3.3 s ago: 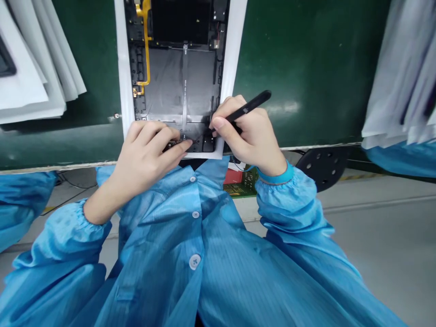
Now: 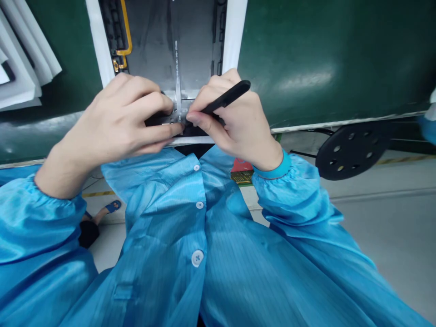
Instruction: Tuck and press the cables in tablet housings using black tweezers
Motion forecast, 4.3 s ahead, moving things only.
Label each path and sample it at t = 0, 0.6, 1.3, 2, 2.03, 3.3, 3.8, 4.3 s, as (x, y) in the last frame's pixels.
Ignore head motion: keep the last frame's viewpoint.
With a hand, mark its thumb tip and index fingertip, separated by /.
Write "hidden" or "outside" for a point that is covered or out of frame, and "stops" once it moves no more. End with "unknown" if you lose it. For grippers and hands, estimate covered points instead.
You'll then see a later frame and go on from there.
black tweezers: (219, 102) (229, 80) (268, 64) (245, 82) (245, 82) (252, 82) (249, 86) (244, 86)
left hand: (169, 146)/(181, 125) (168, 149)/(180, 123) (171, 143)/(185, 124) (178, 138)/(189, 115) (177, 138)/(190, 116) (190, 138)/(188, 116) (185, 136)/(183, 113) (184, 137)/(186, 113)
right hand: (185, 116)/(188, 124) (189, 110)/(195, 114) (227, 78)/(222, 99) (208, 96)/(206, 113) (207, 97)/(206, 113) (213, 100)/(211, 115) (213, 100)/(210, 115) (209, 102)/(206, 113)

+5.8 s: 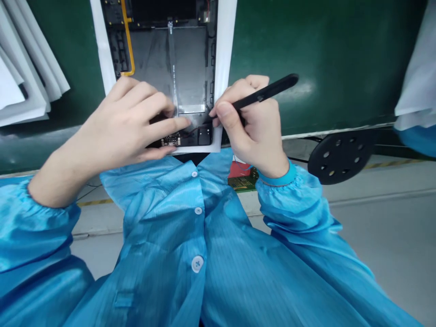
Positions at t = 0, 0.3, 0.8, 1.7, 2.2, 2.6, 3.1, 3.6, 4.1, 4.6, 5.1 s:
black tweezers: (251, 99) (240, 104) (236, 109) (236, 103) (237, 104) (223, 122) (233, 107) (234, 103) (316, 86) (286, 111) (214, 88)
black tablet housing on white sheet: (166, 62) (166, 62) (166, 62) (166, 62) (166, 62) (166, 62) (166, 62) (166, 62) (166, 62) (165, 88) (75, 40)
left hand: (175, 147)/(185, 123) (167, 150)/(179, 137) (183, 146)/(186, 130) (183, 147)/(190, 128) (181, 149)/(191, 128) (180, 146)/(188, 129) (180, 147)/(190, 130) (172, 148)/(178, 132) (101, 93)/(101, 58) (108, 59)/(110, 81) outside
right hand: (218, 108)/(212, 123) (209, 115)/(203, 125) (206, 120)/(205, 128) (203, 117)/(205, 127) (206, 118)/(207, 128) (198, 124)/(202, 133) (203, 119)/(207, 129) (198, 115)/(198, 128) (310, 66)/(277, 100) (292, 79)/(252, 121) (197, 52)/(199, 107)

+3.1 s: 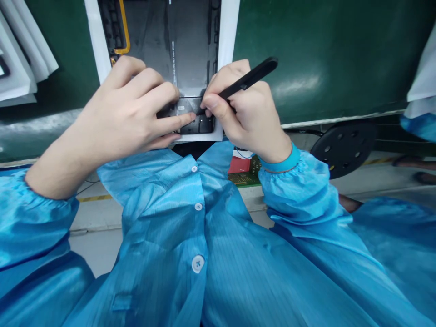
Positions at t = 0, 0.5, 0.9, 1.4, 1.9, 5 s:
black tweezers: (238, 86) (240, 82) (334, 55) (300, 84) (221, 49) hidden
black tablet housing on white sheet: (163, 50) (163, 50) (163, 50) (163, 72) (58, 4) hidden
left hand: (179, 135)/(190, 118) (172, 137)/(178, 121) (90, 68)/(90, 28) (99, 35)/(103, 63) unknown
right hand: (205, 100)/(209, 115) (200, 95)/(199, 114) (330, 29)/(288, 78) (313, 38)/(259, 101) unknown

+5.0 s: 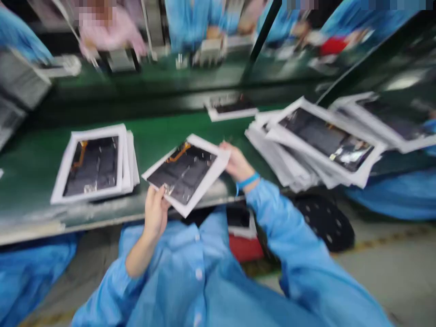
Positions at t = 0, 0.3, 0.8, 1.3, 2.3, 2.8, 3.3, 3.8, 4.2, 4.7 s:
black tweezers: hidden (228, 132) (238, 150) (231, 145) (231, 164) (232, 174) (239, 174) (238, 183) (235, 187) (234, 186)
black tablet housing on white sheet: (184, 172) (191, 181) (199, 176) (202, 174) (200, 166) stops
left hand: (166, 184)/(163, 184) (186, 206)/(180, 209) (197, 203)/(198, 220) (222, 222)/(224, 220) (206, 202)/(207, 191) (212, 201)/(212, 193) (214, 200)/(216, 195) (211, 201)/(217, 194) (210, 200)/(217, 196) (209, 202)/(212, 198)
right hand: (218, 129)/(216, 141) (222, 129)/(219, 138) (232, 144)/(230, 156) (225, 144)/(225, 158) (225, 170)/(225, 178) (220, 178)/(222, 185) (231, 174)/(227, 183) (228, 183)/(225, 188) (226, 188)/(221, 194) (225, 187)/(223, 195)

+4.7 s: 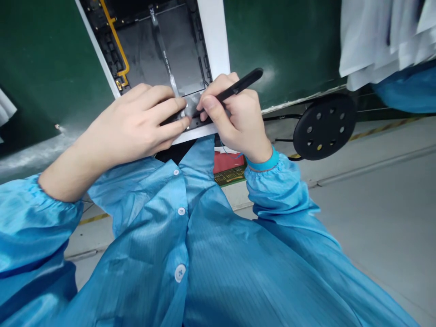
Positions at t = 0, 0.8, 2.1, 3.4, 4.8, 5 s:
black tweezers: (228, 93) (225, 97) (225, 75) (242, 66) (242, 72) (242, 73)
left hand: (176, 135)/(185, 124) (179, 133)/(181, 125) (178, 129)/(185, 122) (185, 131)/(194, 112) stops
right hand: (205, 98)/(202, 119) (201, 102)/(198, 118) (200, 86)/(201, 103) (217, 73)/(210, 101) (215, 78)/(207, 105) (215, 78)/(208, 106)

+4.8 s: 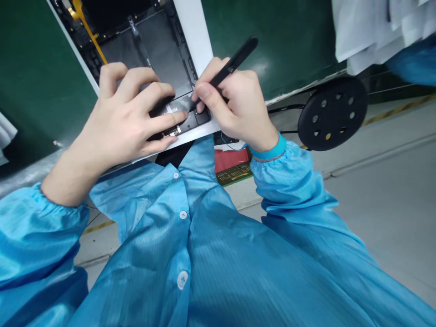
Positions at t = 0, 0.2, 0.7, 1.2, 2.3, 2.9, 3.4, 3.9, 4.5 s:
black tweezers: (223, 74) (223, 74) (216, 85) (221, 83) (224, 75) (230, 76) (226, 78) (224, 80) (223, 82)
left hand: (179, 138)/(183, 116) (177, 138)/(183, 115) (176, 138)/(183, 114) (173, 136)/(184, 117) (174, 134)/(188, 107) (174, 129)/(188, 110) (175, 127)/(184, 105) (177, 128)/(184, 111) (176, 131)/(186, 107)
right hand: (195, 83)/(195, 109) (195, 83)/(196, 109) (188, 96)/(194, 108) (196, 93)/(193, 111) (200, 84)/(200, 108) (207, 85)/(203, 105) (201, 87)/(199, 106) (199, 88)/(198, 107) (197, 91)/(199, 107)

